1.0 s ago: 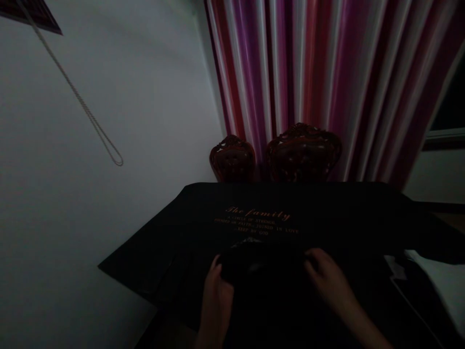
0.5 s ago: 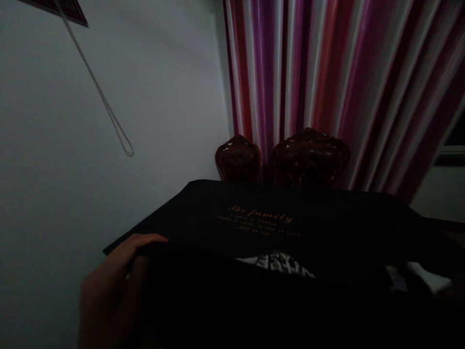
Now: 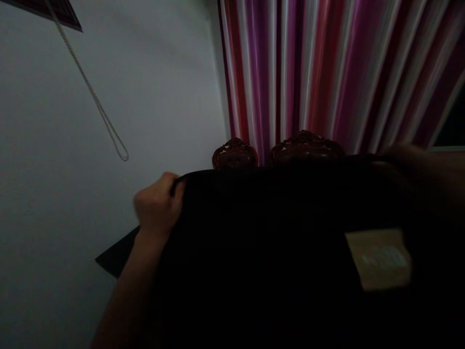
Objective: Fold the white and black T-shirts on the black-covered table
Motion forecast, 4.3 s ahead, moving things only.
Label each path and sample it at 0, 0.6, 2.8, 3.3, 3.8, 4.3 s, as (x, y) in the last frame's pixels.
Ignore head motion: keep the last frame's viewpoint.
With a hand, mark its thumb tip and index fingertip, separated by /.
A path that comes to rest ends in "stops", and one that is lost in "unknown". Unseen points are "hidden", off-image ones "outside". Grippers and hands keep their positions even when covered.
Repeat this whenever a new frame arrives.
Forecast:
black printed T-shirt: (280, 262) (274, 278) (296, 278) (260, 274) (258, 273) (257, 270)
left hand: (181, 185)/(177, 185) (236, 247)/(233, 236) (281, 347)/(289, 344) unknown

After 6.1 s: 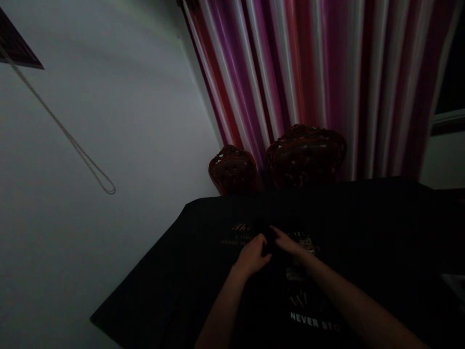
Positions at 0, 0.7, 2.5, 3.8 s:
black printed T-shirt: (291, 291) (295, 297) outside (309, 336)
left hand: (266, 256)/(265, 243) (261, 285)/(271, 271) outside (265, 276)/(259, 261)
right hand: (270, 243)/(269, 228) (262, 248)/(260, 235) unknown

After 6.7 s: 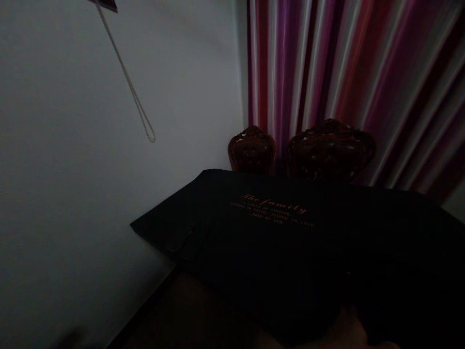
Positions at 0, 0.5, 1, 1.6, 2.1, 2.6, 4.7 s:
black printed T-shirt: (378, 310) (283, 224) (243, 188) (238, 193) (259, 201) (294, 219) (359, 218)
folded white and black shirt stack: hidden hidden (251, 203) (248, 187) (248, 187) (248, 187) hidden

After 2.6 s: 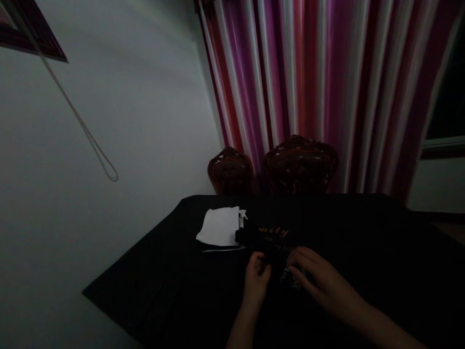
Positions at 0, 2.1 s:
black printed T-shirt: (270, 257) (328, 253)
left hand: (271, 266)/(266, 258) (248, 181)/(242, 185)
right hand: (291, 268)/(286, 271) (434, 179)/(447, 181)

